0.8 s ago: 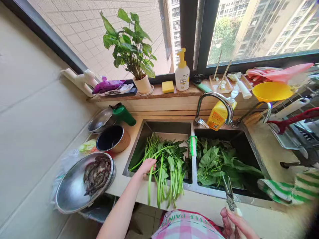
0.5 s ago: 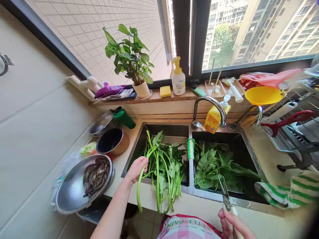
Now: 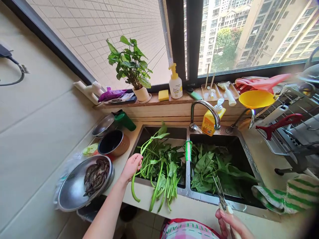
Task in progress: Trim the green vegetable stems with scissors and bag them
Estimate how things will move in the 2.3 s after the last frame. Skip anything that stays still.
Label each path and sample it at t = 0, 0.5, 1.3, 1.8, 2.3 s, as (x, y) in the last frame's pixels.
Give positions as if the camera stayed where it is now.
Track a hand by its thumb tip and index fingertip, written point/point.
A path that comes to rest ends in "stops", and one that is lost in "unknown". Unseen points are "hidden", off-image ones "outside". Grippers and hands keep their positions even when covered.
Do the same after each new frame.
white-handled kitchen scissors: (224, 204) (220, 209) (225, 207) (230, 210) (234, 211)
curved water spinach stalk: (141, 156) (174, 155) (190, 164) (195, 182) (199, 190)
left hand: (143, 153)/(141, 158) (176, 159)/(177, 161) (191, 171)/(191, 172) (196, 189)/(194, 188) (199, 196)/(199, 196)
right hand: (219, 208)/(218, 216) (218, 220)/(218, 222) (215, 207)/(220, 217) (224, 221)/(227, 221) (226, 218)/(230, 220)

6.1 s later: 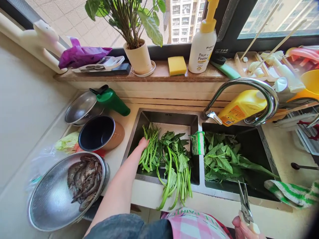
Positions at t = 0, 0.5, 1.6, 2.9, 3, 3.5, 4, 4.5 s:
white-handled kitchen scissors: hidden (248, 211) (270, 230) (262, 219) (260, 218) (264, 215) (283, 229) (290, 232)
thick branching water spinach stalk: hidden hidden (180, 175) (242, 173) (245, 174) (246, 175) (242, 179) (225, 184)
left hand: (151, 137)/(148, 138) (172, 164)/(167, 166) (181, 170)/(182, 169) (248, 184)/(241, 174) (253, 186)/(243, 175) (253, 188)/(246, 179) (250, 192)/(242, 183) (229, 201)/(223, 191)

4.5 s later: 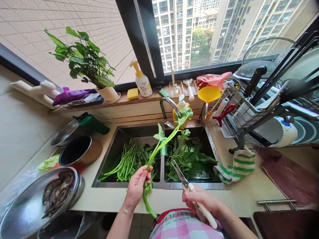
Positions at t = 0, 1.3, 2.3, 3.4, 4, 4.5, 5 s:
white-handled kitchen scissors: (188, 187) (200, 187) (189, 183) (188, 181) (193, 181) (190, 185) (187, 189)
thick branching water spinach stalk: (150, 163) (159, 174) (156, 181) (156, 181) (124, 174) (119, 154) hidden
left hand: (147, 171)/(151, 169) (156, 180)/(159, 179) (152, 186)/(155, 191) (153, 187)/(156, 190) (128, 165)/(132, 167) (122, 151)/(123, 152) (144, 162)/(142, 164)
right hand: (184, 195)/(185, 201) (196, 192)/(195, 201) (182, 185)/(185, 193) (182, 185)/(184, 194) (186, 184)/(189, 194) unknown

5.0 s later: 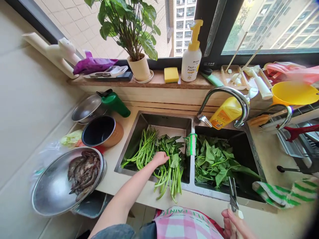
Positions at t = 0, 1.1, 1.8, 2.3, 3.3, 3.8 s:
white-handled kitchen scissors: (235, 208) (235, 210) (239, 208) (249, 210) (264, 207) (259, 206)
leafy water spinach stalk: hidden (202, 159) (214, 163) (219, 175) (231, 192) (218, 189)
left hand: (169, 157)/(166, 159) (219, 172)/(208, 167) (233, 179)/(223, 172) (231, 188)/(224, 182) (233, 207)/(235, 199) (222, 195)/(222, 187)
right hand: (226, 207)/(223, 216) (232, 223)/(234, 219) (234, 215)/(239, 220) (243, 220)/(245, 219) (257, 209)/(253, 215) (257, 213)/(246, 217)

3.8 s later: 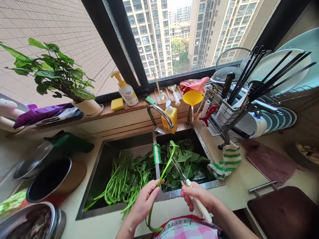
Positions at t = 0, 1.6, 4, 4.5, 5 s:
white-handled kitchen scissors: (187, 183) hidden hidden hidden (171, 191)
slender water spinach stalk: hidden hidden hidden (113, 146) (113, 171)
left hand: (160, 187)/(165, 181) (125, 183)/(124, 184) (142, 160)/(141, 161) (116, 147)/(116, 147) (108, 176)/(112, 173)

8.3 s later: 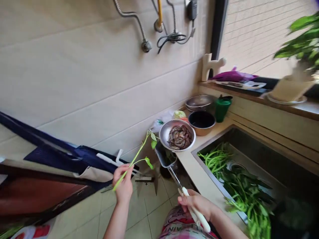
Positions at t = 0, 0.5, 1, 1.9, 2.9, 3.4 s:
white-handled kitchen scissors: (183, 191) (163, 162) (195, 193) outside hidden hidden
slender water spinach stalk: (132, 164) (153, 150) (142, 156) outside outside (302, 212)
left hand: (133, 167)/(128, 170) (152, 152)/(151, 155) (141, 157)/(138, 159) outside outside (302, 215)/(282, 204)
right hand: (178, 198)/(182, 201) (158, 162)/(159, 169) unknown

